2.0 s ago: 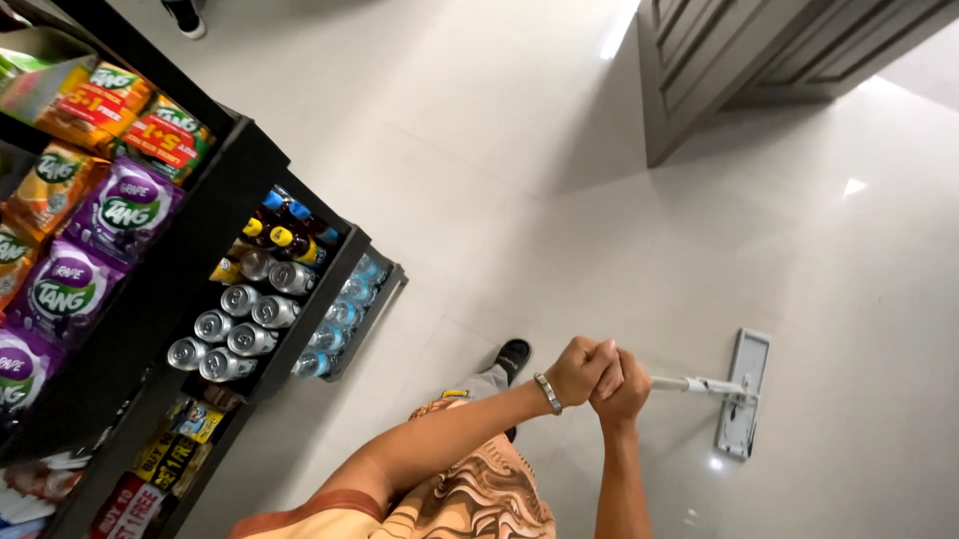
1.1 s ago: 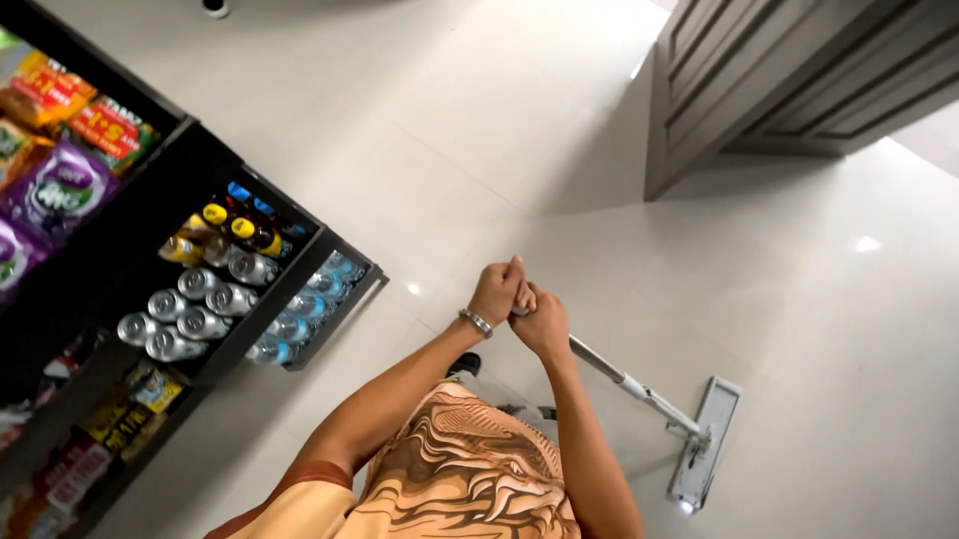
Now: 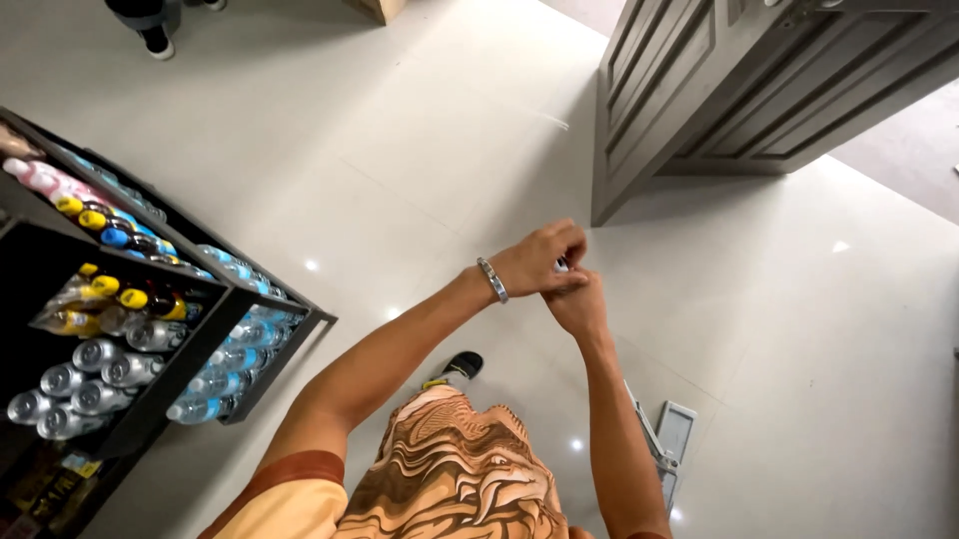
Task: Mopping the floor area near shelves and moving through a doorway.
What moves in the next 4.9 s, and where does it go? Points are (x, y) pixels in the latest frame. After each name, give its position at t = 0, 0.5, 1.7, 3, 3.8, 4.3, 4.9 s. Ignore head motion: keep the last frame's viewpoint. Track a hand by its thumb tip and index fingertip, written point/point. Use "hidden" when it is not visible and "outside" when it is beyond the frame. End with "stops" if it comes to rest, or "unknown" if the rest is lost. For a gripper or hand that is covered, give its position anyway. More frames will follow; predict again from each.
flat mop with metal handle: (638, 412) (607, 387) (613, 469) outside outside outside outside
left hand: (585, 282)/(570, 259) (556, 311)/(574, 273) (499, 379)/(525, 366) outside outside outside outside
right hand: (543, 281)/(552, 275) (527, 301)/(536, 287) (506, 380)/(516, 378) outside outside outside outside

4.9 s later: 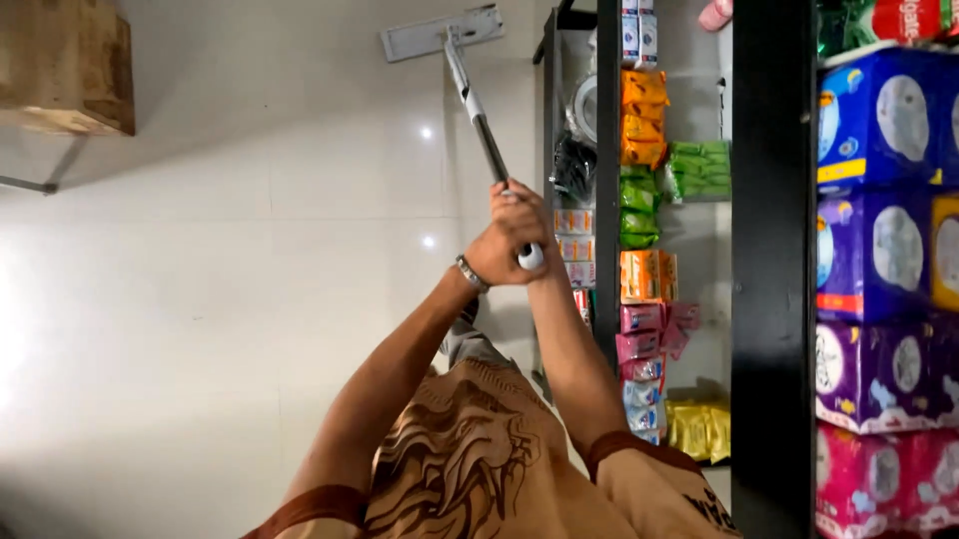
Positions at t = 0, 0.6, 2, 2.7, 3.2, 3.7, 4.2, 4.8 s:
flat mop with metal handle: (481, 126) (498, 51) outside outside outside outside outside outside
left hand: (543, 267)/(542, 252) (568, 196)/(581, 171) outside outside outside outside outside outside
right hand: (507, 215)/(495, 224) (532, 155)/(525, 162) (443, 11)/(451, 3) outside outside outside outside outside

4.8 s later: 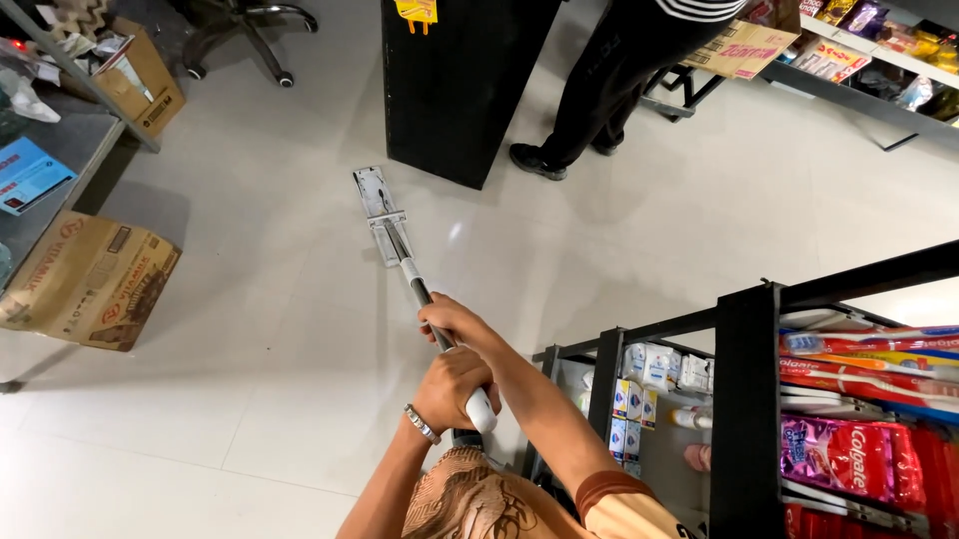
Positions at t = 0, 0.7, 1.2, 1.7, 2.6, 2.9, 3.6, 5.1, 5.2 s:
flat mop with metal handle: (417, 284) (423, 280) (430, 278) (437, 269) (463, 230) (471, 221) (453, 133) (417, 159) (424, 176)
left hand: (492, 394)/(484, 388) (500, 385)/(494, 381) (513, 380)/(509, 375) (524, 368)/(516, 362) (564, 292)/(554, 292) (573, 269)/(562, 269) (545, 178)/(547, 161) (477, 57)/(473, 95) (494, 97)/(487, 133)
right hand: (421, 315)/(426, 315) (426, 310)/(430, 308) (434, 309)/(437, 307) (440, 299)/(443, 300) (467, 254)/(457, 238) (470, 237)/(457, 230) (510, 150)/(467, 147) (388, 211)/(386, 210) (397, 224)/(390, 222)

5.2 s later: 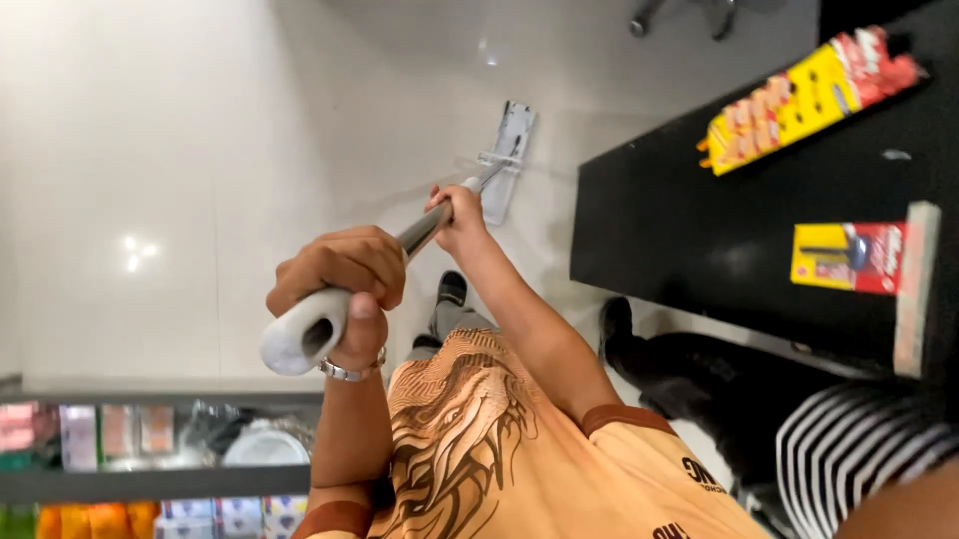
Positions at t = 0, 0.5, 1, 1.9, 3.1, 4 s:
flat mop with metal handle: (444, 213) (404, 283) (497, 276) (470, 128) (476, 176) outside
left hand: (374, 294)/(368, 293) (391, 482)/(382, 484) (523, 521)/(501, 523) (460, 193)/(444, 217) (498, 394)/(473, 398) outside
right hand: (438, 197)/(444, 188) (391, 256)/(407, 226) (479, 236)/(477, 230) (456, 142)/(469, 134) (463, 155)/(465, 153) (585, 59)/(586, 58)

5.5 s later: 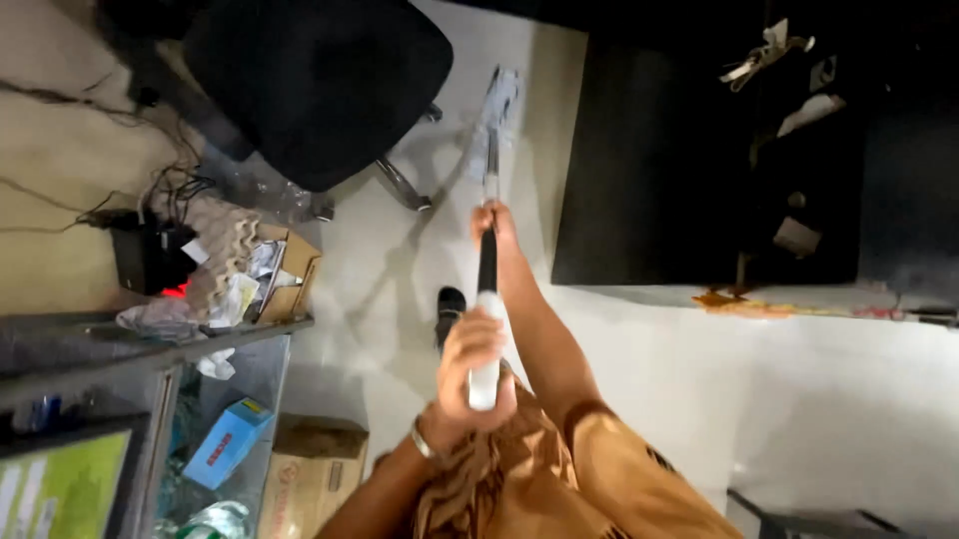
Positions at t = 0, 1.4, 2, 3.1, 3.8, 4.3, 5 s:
flat mop with metal handle: (490, 228) (410, 223) (374, 331) (380, 484) (500, 401) (553, 494) outside
left hand: (510, 369)/(496, 357) (257, 353)/(257, 342) outside outside outside outside outside
right hand: (493, 189)/(496, 206) (435, 200)/(436, 207) (414, 273)/(413, 279) (425, 402)/(421, 407) (528, 338)/(525, 344) (557, 381)/(550, 384) (466, 456)/(459, 459)

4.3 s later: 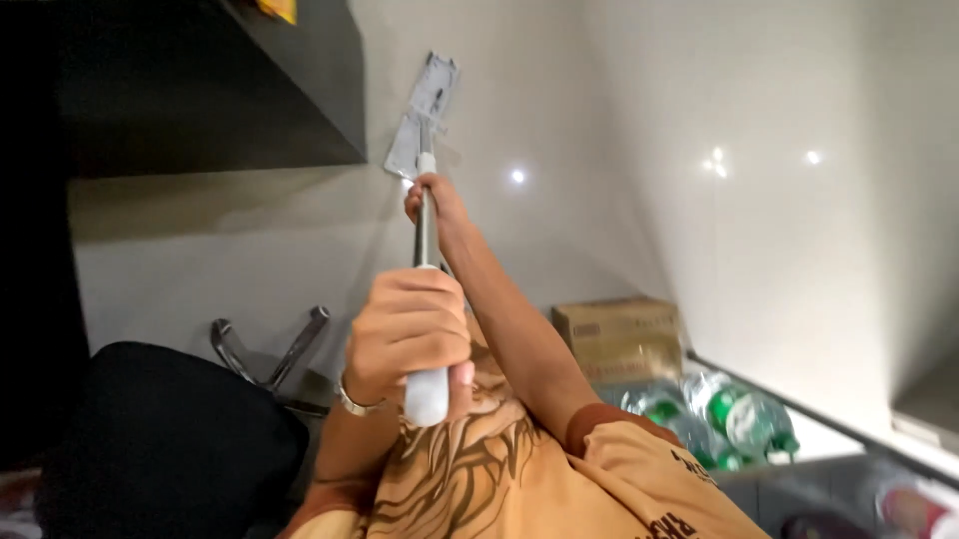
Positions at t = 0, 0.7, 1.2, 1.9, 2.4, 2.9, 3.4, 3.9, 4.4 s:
flat mop with metal handle: (427, 198) (517, 285) (486, 275) (323, 116) (469, 67) (534, 147) (456, 114) outside outside
left hand: (471, 350)/(451, 356) (530, 485)/(517, 486) (350, 398)/(346, 401) (178, 210)/(164, 212) (475, 147)/(463, 139) (485, 273)/(478, 255) (379, 362)/(393, 333) (466, 76)/(463, 43) outside
right hand: (417, 180)/(421, 186) (511, 235)/(515, 240) (515, 237)/(513, 236) (364, 107)/(372, 121) (465, 88)/(469, 99) (538, 165)/(530, 166) (481, 115)/(468, 110) outside outside

